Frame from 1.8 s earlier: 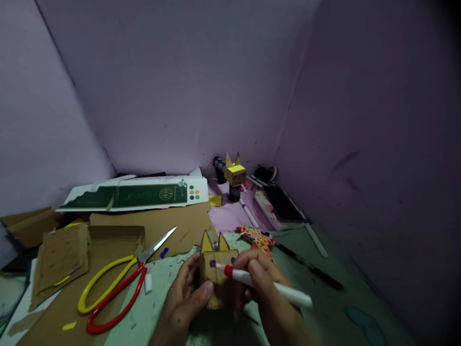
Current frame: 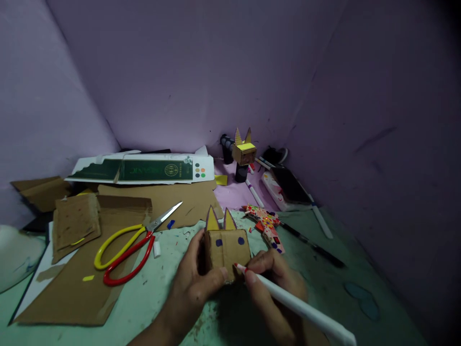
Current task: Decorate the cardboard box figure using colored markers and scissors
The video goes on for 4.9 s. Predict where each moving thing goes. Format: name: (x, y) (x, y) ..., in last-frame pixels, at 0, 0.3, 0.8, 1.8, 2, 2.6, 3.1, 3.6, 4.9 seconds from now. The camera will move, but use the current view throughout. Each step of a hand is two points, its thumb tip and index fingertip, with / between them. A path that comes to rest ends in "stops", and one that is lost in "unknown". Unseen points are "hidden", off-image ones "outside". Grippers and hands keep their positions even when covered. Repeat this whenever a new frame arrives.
white marker with red tip: (295, 303) (295, 301) (293, 301) (288, 301) (289, 301) (294, 291) (292, 292) (312, 278) (277, 285)
right hand: (245, 266)/(249, 282) (243, 264)/(248, 281) (243, 265)/(247, 282) (243, 265)/(245, 279) (242, 268)/(243, 281) (244, 266)/(249, 284) (245, 260)/(248, 278) (260, 247)/(263, 260) (235, 265)/(235, 280)

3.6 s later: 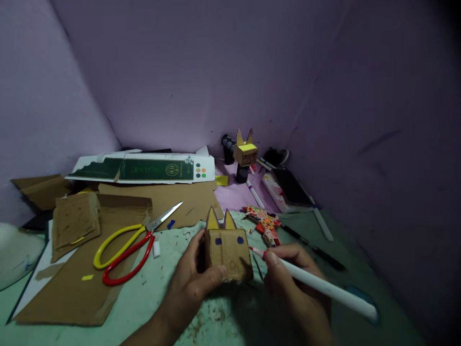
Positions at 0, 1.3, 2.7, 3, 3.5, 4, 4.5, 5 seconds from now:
white marker with red tip: (314, 282) (279, 288) (280, 287) (277, 289) (308, 287) (297, 284) stops
right hand: (262, 249)/(264, 262) (236, 267)/(235, 282) (236, 264)/(236, 278) (236, 266)/(234, 280) (261, 257)/(264, 274) (255, 258)/(256, 274) stops

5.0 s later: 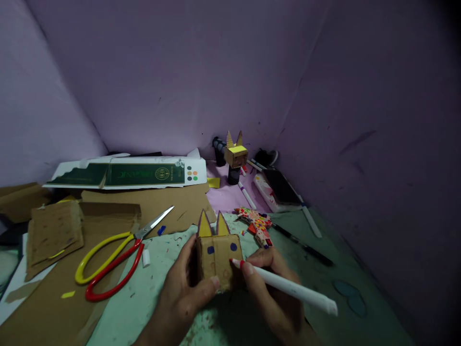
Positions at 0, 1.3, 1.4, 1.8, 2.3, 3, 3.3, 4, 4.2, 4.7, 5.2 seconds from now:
white marker with red tip: (285, 284) (306, 284) (308, 274) (293, 289) (289, 289) (285, 286) (284, 286) (286, 280) (286, 276) (300, 285) (272, 297)
right hand: (244, 263)/(246, 277) (259, 256)/(262, 271) (267, 252)/(269, 268) (249, 262)/(250, 279) (247, 261)/(249, 276) (245, 261)/(246, 275) (244, 262)/(246, 277) (246, 260)/(249, 277) (247, 257)/(250, 274) (252, 259)/(254, 273) (227, 273)/(228, 283)

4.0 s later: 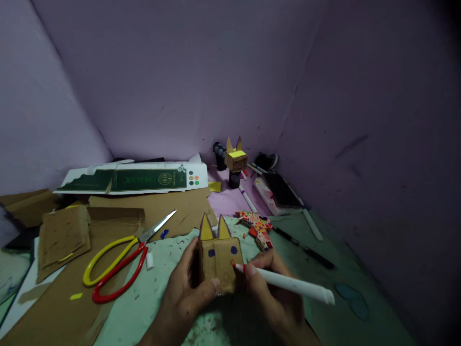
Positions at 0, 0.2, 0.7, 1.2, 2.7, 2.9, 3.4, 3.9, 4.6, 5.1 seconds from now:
white marker with red tip: (285, 282) (285, 278) (298, 285) (271, 297) (268, 299) (269, 299) (269, 298) (265, 304) (264, 301) (274, 295)
right hand: (246, 262)/(249, 278) (247, 259)/(251, 276) (252, 261)/(254, 275) (228, 274)/(229, 285) (225, 276)/(227, 290) (226, 274)/(228, 286) (225, 275)/(225, 286) (228, 277)/(225, 283) (224, 278)/(221, 282) (228, 274)/(230, 288)

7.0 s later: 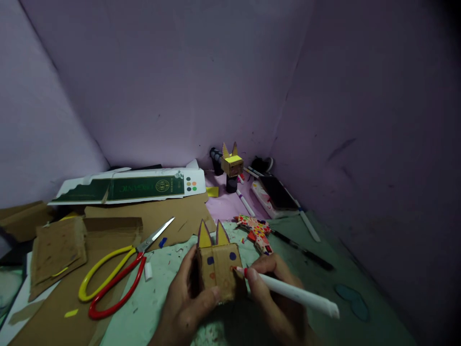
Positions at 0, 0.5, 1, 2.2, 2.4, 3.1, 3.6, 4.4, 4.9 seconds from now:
white marker with red tip: (287, 290) (283, 291) (284, 292) (288, 294) (285, 293) (289, 300) (274, 304) (267, 307) (267, 302)
right hand: (247, 266)/(250, 284) (243, 269)/(247, 283) (243, 269)/(247, 285) (245, 270)/(248, 287) (244, 270)/(247, 286) (245, 272)/(248, 289) (230, 278)/(233, 295) (225, 285)/(227, 295) (226, 281)/(227, 295)

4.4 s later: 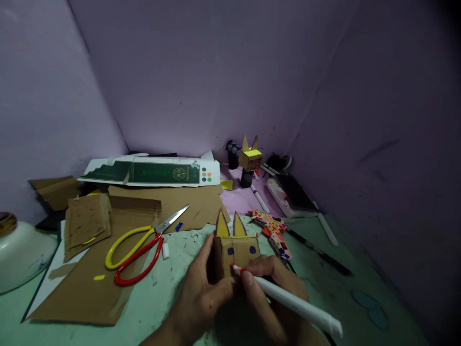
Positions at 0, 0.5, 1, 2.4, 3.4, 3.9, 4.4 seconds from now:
white marker with red tip: (288, 299) (289, 294) (297, 289) (286, 295) (291, 291) (297, 289) (288, 293)

